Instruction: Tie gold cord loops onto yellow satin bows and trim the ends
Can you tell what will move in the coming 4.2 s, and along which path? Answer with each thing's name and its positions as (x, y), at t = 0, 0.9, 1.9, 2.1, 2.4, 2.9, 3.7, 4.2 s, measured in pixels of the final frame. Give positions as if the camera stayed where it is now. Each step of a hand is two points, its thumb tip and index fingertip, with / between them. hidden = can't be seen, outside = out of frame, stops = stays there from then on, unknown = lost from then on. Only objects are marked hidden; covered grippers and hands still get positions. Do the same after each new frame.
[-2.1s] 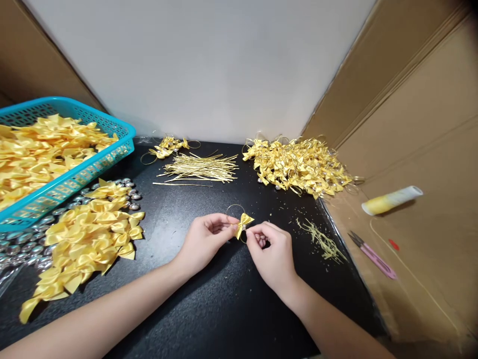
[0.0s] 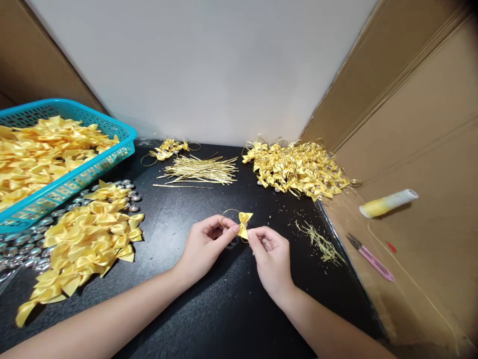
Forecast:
yellow satin bow: (243, 224) (244, 224) (243, 225) (243, 224) (244, 226) (245, 227) (246, 226) (244, 235)
thin gold cord: (243, 239) (241, 238) (231, 215) (231, 215) (232, 216) (232, 216) (235, 226) (244, 225)
left hand: (240, 228)/(237, 233) (241, 226)/(238, 230) (242, 228)/(239, 233) (242, 228)/(239, 233) (244, 231)/(238, 236) (243, 230)/(240, 235) (245, 236)/(239, 239) (244, 241)/(239, 245)

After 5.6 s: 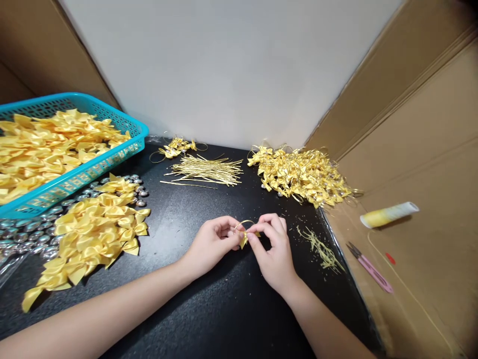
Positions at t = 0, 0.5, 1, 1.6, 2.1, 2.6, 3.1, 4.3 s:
thin gold cord: (246, 222) (246, 223) (253, 241) (263, 229) (257, 236) (257, 236) (260, 234) (280, 229)
left hand: (248, 235)/(244, 235) (250, 238)/(249, 236) (246, 241)/(242, 237) (248, 241)/(240, 238) (244, 242)/(240, 239) (246, 243)/(239, 240) (246, 243)/(238, 241) (244, 246)/(240, 244)
right hand: (250, 234)/(247, 237) (248, 235)/(246, 240) (254, 232)/(254, 235) (280, 216)/(280, 218) (269, 220)/(269, 225) (274, 221)/(275, 226) (271, 231)/(270, 239) (335, 205)/(335, 210)

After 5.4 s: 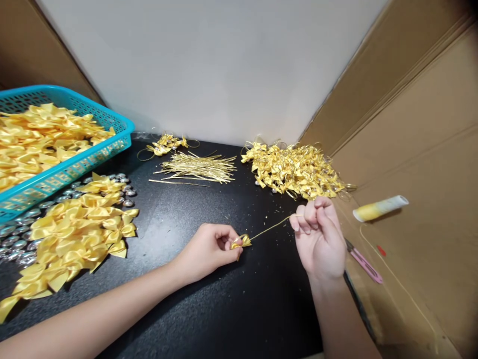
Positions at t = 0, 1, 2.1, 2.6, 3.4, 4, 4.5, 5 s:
yellow satin bow: (243, 241) (242, 242) (234, 239) (227, 206) (222, 213) (218, 225) (218, 219) (220, 218)
thin gold cord: (270, 228) (268, 226) (264, 232) (236, 183) (227, 196) (221, 193) (228, 191) (227, 197)
left hand: (242, 252)/(237, 254) (241, 244)/(237, 249) (246, 228)/(248, 222) (216, 164)/(224, 176) (223, 196)/(228, 208) (226, 202)/(233, 218) stops
right hand: (317, 206)/(319, 210) (317, 206)/(318, 210) (305, 213)/(304, 221) (245, 175)/(248, 183) (231, 196)/(224, 197) (231, 195)/(220, 186) (232, 195)/(227, 185) (230, 196)/(223, 198)

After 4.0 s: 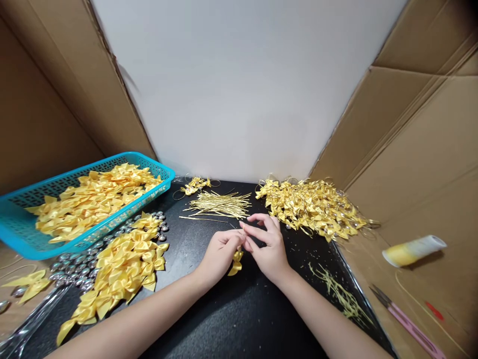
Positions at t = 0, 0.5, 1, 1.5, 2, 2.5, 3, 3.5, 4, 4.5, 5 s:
yellow satin bow: (236, 261) (235, 256) (237, 255) (236, 253) (233, 245) (236, 249) (236, 253) (251, 266) (255, 271) (250, 260) (241, 261)
thin gold cord: (239, 230) (245, 228) (244, 234) (243, 235) (242, 225) (245, 232) (244, 238) (249, 252) (244, 266) (259, 263) (258, 259)
left hand: (243, 238)/(249, 255) (242, 235)/(244, 256) (243, 238)/(246, 256) (244, 236)/(245, 254) (237, 228)/(243, 236) (241, 236)/(246, 246) (241, 239)/(247, 254) (247, 266)/(261, 261) (230, 301)/(245, 274) (230, 259)/(241, 240) (234, 258)/(233, 259)
right hand: (247, 232)/(238, 224) (248, 231)/(244, 223) (247, 233)/(240, 234) (246, 235)/(239, 232) (245, 235)/(241, 223) (248, 235)/(243, 224) (246, 240)/(245, 242) (254, 250)/(256, 254) (267, 265)/(266, 271) (269, 265)/(270, 273) (275, 261)/(277, 271)

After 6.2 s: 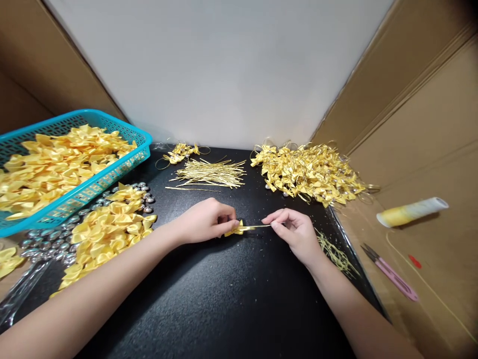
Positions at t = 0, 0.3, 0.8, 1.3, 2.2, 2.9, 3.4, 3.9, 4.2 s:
yellow satin bow: (236, 228) (238, 228) (239, 223) (239, 223) (242, 220) (229, 218) stops
thin gold cord: (257, 226) (257, 225) (258, 223) (258, 222) (263, 222) (263, 218) (260, 230) (246, 224) (245, 222)
left hand: (239, 225)/(233, 231) (239, 231)/(235, 232) (239, 229)/(236, 227) (238, 219)/(243, 218) (255, 225)/(252, 228) (244, 223)/(242, 227) (243, 222)/(242, 225) stops
right hand: (270, 224)/(274, 231) (271, 222)/(275, 229) (272, 220)/(276, 226) (274, 219)/(276, 224) (274, 219)/(277, 225) (284, 213)/(288, 220) (280, 228)/(281, 228) (248, 225)/(248, 229) (251, 226)/(250, 230)

